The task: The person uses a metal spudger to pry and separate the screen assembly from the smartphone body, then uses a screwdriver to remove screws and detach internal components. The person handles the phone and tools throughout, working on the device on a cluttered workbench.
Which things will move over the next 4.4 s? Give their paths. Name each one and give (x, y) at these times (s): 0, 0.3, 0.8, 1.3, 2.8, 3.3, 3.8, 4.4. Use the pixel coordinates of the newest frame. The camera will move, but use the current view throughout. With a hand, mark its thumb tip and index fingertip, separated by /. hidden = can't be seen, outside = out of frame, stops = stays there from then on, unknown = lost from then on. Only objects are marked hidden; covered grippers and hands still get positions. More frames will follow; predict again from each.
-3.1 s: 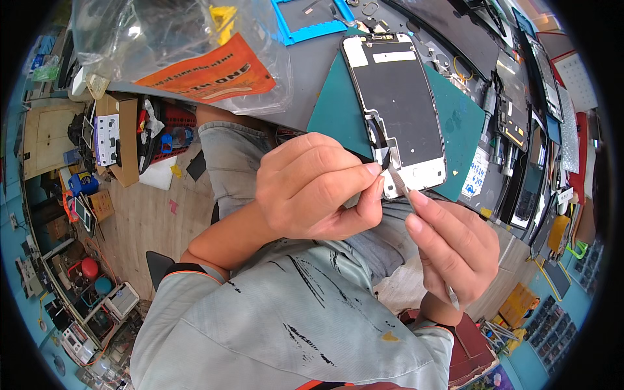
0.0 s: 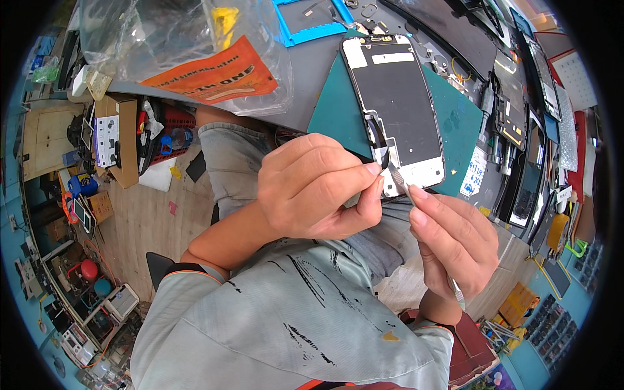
metal spudger: (429, 234) (428, 234) (418, 238) (413, 237) (420, 238) (427, 235) (430, 232) (421, 234)
right hand: (411, 226)/(411, 209) (410, 227)/(410, 209) (406, 232)/(404, 211) (402, 240)/(397, 217) (409, 232)/(406, 213) (409, 232)/(412, 210) (416, 223)/(411, 206) (409, 229)/(406, 209)

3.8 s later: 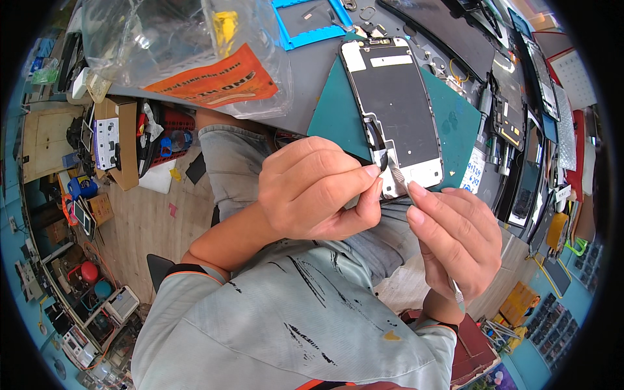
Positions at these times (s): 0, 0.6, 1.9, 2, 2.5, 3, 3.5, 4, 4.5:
metal spudger: (429, 232) (420, 234) (421, 240) (422, 240) (423, 235) (423, 235) (423, 235) (409, 235) (405, 236)
right hand: (416, 224)/(410, 207) (409, 230)/(405, 209) (407, 236)/(405, 217) (407, 235)/(406, 218) (407, 228)/(403, 211) (406, 226)/(401, 210) (407, 226)/(402, 209) (400, 236)/(394, 218) (401, 243)/(393, 216)

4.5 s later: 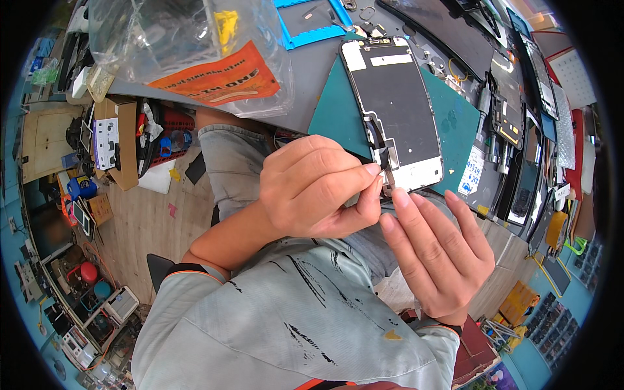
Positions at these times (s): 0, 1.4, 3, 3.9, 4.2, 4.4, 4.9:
right hand: (401, 241)/(393, 214) (403, 239)/(396, 211) (401, 242)/(393, 212) (398, 230)/(397, 207) stops

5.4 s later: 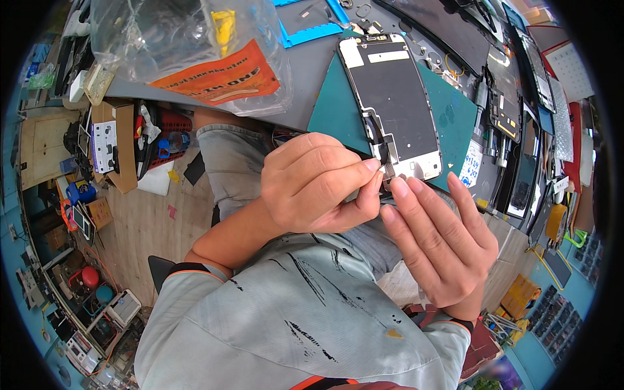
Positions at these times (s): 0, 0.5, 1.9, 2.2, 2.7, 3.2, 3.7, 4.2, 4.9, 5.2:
metal spudger: (406, 228) (404, 227) (406, 227) (405, 228) (472, 235) (450, 171) (437, 161) (435, 163) (438, 164) (444, 161)
right hand: (405, 232)/(395, 204) (407, 233)/(394, 204) (401, 234)/(392, 206) (408, 232)/(396, 205) (448, 214)/(448, 198) (406, 146)/(412, 128) (389, 150)/(399, 136) (390, 149)/(402, 136) (394, 146)/(404, 137) (398, 143)/(408, 136)

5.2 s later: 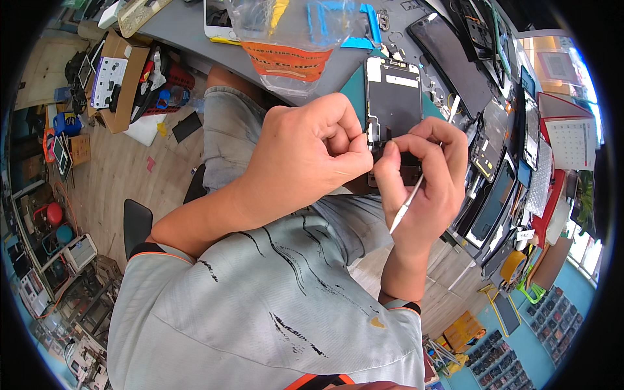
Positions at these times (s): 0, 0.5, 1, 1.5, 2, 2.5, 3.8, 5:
metal spudger: (422, 175) (428, 178) (432, 186) (430, 186) (492, 237) (452, 204) stops
clear plastic bottle with orange label: (287, 41) (287, 41) (287, 41) (287, 41) (287, 41) (287, 41) (430, 67) (445, 75)
left hand: (357, 141)/(346, 142) (359, 143)/(347, 141) (371, 172)/(370, 144) (362, 160)/(364, 155) (360, 163)/(368, 150) (355, 176)/(382, 150) (384, 35)/(472, 60) (408, 23)/(485, 74)
right hand: (388, 150)/(398, 147) (398, 152)/(406, 148) (403, 157)/(412, 155) (400, 154)/(408, 153) (490, 239)/(499, 197) (442, 196)/(452, 181) (454, 190)/(461, 178) (451, 189)/(462, 180)

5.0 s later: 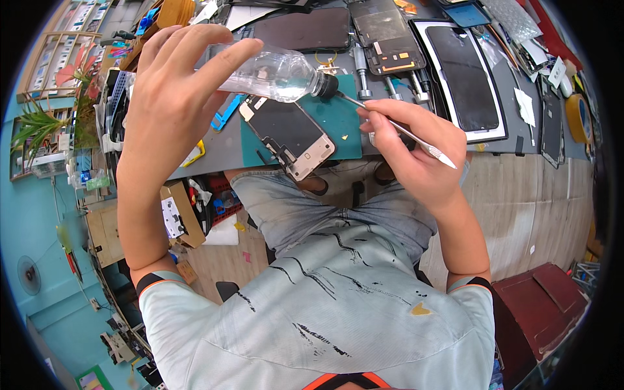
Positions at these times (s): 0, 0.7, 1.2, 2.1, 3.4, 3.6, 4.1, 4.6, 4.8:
smartphone screen assembly: (288, 133) (288, 133) (288, 133) (288, 133) (286, 135) (281, 140) (277, 139) stops
metal spudger: (398, 128) (403, 118) (402, 120) (419, 103) (412, 109) (413, 105) (382, 121) (336, 146) (334, 145)
clear plastic bottle with orange label: (260, 70) (151, 120) (180, 144) (185, 148) (198, 152) stops
left hand: (212, 84)/(256, 42) (178, 139)/(141, 107) (215, 156)/(172, 134) (223, 159)/(159, 155) (308, 195)/(312, 201) (283, 186)/(287, 192) (270, 173)/(251, 168) (264, 167)/(254, 163) (264, 166)/(253, 163)
right hand: (380, 119)/(374, 103) (395, 117)/(386, 99) (393, 121)/(386, 105) (424, 105)/(411, 90) (413, 108)/(403, 97) (419, 104)/(408, 91) (393, 127)/(379, 107) (337, 149)/(328, 132) (334, 149)/(324, 132)

